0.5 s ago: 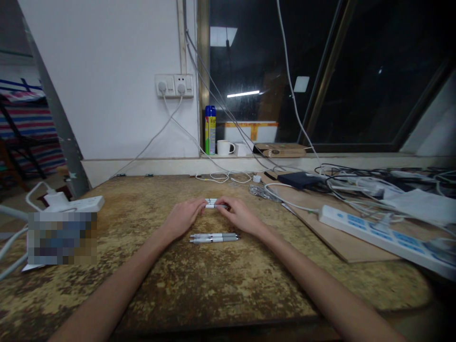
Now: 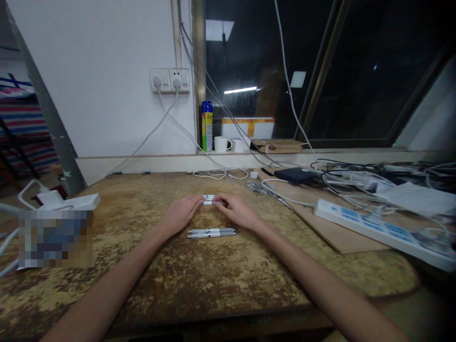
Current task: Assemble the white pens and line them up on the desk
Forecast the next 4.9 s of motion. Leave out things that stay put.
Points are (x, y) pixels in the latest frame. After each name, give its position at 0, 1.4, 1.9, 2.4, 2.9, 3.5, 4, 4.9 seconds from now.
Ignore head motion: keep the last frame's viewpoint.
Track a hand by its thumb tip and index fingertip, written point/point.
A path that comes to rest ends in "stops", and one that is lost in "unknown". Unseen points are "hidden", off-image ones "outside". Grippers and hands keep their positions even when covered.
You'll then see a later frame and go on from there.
white pen with gray grip: (208, 202) (209, 202) (207, 202) (207, 200) (199, 199) (203, 200) (203, 196) (193, 198)
left hand: (203, 205)/(203, 209) (203, 203)/(205, 209) (202, 201)/(206, 208) (201, 202)/(211, 198) (198, 200)/(208, 197) (202, 203)/(213, 200) (203, 198)/(208, 193) (193, 198)/(198, 195)
right hand: (216, 204)/(213, 205) (214, 203)/(213, 201) (216, 203)/(213, 200) (222, 194)/(219, 194) (232, 185)/(226, 195) (220, 195)/(219, 206) (220, 194)/(218, 198) (234, 186)/(231, 198)

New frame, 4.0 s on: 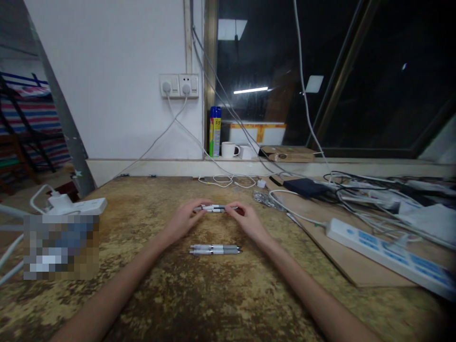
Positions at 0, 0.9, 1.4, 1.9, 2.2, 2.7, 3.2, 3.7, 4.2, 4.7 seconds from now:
white pen with gray grip: (208, 208) (198, 210) (197, 209) (196, 209) (197, 210) (197, 210) (200, 211) stops
left hand: (208, 211)/(213, 205) (198, 210)/(203, 206) (198, 211)/(203, 207) (198, 211)/(203, 207) (198, 212)/(203, 207) (199, 211)/(205, 207) (201, 210)/(207, 207) stops
right hand: (226, 207)/(224, 210) (241, 199)/(237, 211) (235, 206)/(235, 204) (235, 206)/(233, 205) (238, 203)/(233, 208) (239, 202)/(236, 212) (240, 200)/(236, 211) (224, 212)/(221, 212) (229, 207)/(221, 214) (235, 207)/(230, 202)

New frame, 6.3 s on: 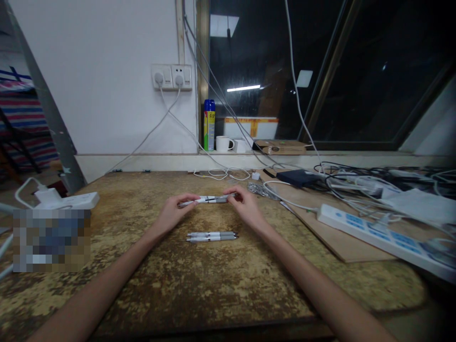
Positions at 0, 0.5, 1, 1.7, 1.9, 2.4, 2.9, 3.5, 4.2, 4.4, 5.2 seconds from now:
white pen with gray grip: (199, 200) (203, 203) (204, 207) (204, 205) (205, 204) (204, 206) (204, 205) (203, 203) (227, 200) (229, 196) (230, 195)
left hand: (198, 203)/(201, 200) (201, 205)/(205, 203) (204, 208)/(208, 206) (204, 207)/(206, 204) (203, 206)/(207, 203) (205, 208)/(207, 204) (206, 208)/(202, 196) (204, 202)/(206, 199) (193, 204)/(197, 201) stops
right hand: (231, 198)/(224, 194) (219, 204)/(214, 202) (220, 198)/(216, 201) (220, 199)/(213, 203) (217, 203)/(214, 200) (218, 202)/(213, 202) (219, 202)/(211, 205) (204, 186)/(200, 194) (240, 177)/(238, 182) (244, 175)/(240, 179) (245, 175)/(240, 176)

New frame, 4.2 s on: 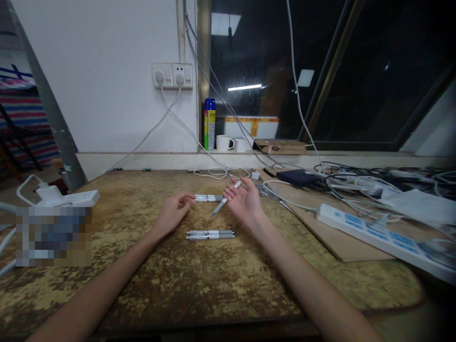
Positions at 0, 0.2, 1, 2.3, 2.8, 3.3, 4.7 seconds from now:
white pen with gray grip: (226, 199) (229, 195) (230, 194) (205, 194) (205, 209) (209, 227) (211, 228)
left hand: (192, 203)/(196, 200) (192, 203)/(196, 201) (191, 204)/(197, 201) (197, 199)/(198, 187) (196, 206)/(198, 208) (198, 226)/(199, 227) (198, 208)/(200, 203)
right hand: (240, 176)/(237, 181) (243, 174)/(239, 178) (245, 174)/(239, 175) (205, 197)/(205, 192) (220, 209)/(222, 216) (221, 226)/(223, 231) (222, 204)/(222, 205)

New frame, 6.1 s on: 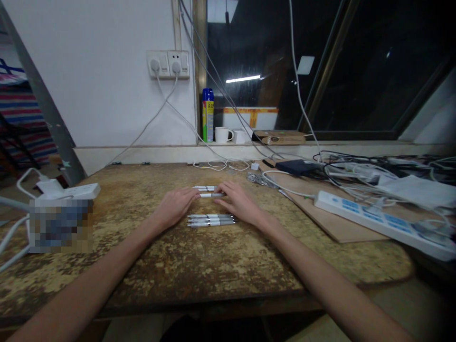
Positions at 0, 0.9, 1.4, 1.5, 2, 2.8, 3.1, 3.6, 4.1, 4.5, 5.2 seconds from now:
white pen with gray grip: (207, 195) (208, 197) (210, 197) (209, 197) (209, 195) (208, 190) (205, 188) (200, 187) (201, 186) (185, 183) (190, 187)
left hand: (200, 199)/(203, 198) (201, 198)/(201, 199) (202, 199)/(200, 199) (201, 199)/(200, 199) (200, 196)/(200, 198) (198, 194)/(205, 191) (198, 195)/(208, 188) (193, 194)/(206, 189) (193, 198)/(209, 190) (188, 189)/(196, 183) (195, 190)/(197, 188)
right hand: (215, 201)/(215, 197) (216, 200)/(217, 200) (217, 200)/(218, 203) (217, 201)/(217, 201) (215, 199)/(215, 195) (218, 192)/(217, 189) (219, 187)/(216, 186) (231, 180)/(228, 182) (220, 185)/(220, 195) (229, 180)/(229, 184) (230, 181)/(229, 183)

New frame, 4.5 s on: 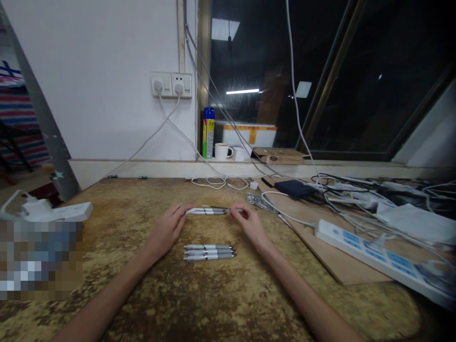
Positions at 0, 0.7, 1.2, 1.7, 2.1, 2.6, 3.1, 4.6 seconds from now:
white pen with gray grip: (185, 213) (190, 215) (191, 217) (191, 216) (191, 217) (190, 216) (190, 216) (197, 223)
thin pen refill: (216, 207) (216, 207) (220, 212) (222, 206) (218, 210) (221, 208) (217, 206) (213, 219)
left hand: (187, 217)/(196, 209) (195, 219)/(197, 214) (195, 220)/(197, 215) (196, 219)/(198, 214) (194, 220)/(197, 214) (194, 218)/(198, 214) (193, 216)/(197, 213) (199, 226)/(202, 220)
right hand: (231, 209)/(230, 211) (232, 210)/(230, 210) (235, 206)/(233, 217) (239, 203)/(235, 214) (238, 205)/(233, 217) (240, 203)/(236, 216) (235, 207)/(231, 211) (222, 219)/(218, 218)

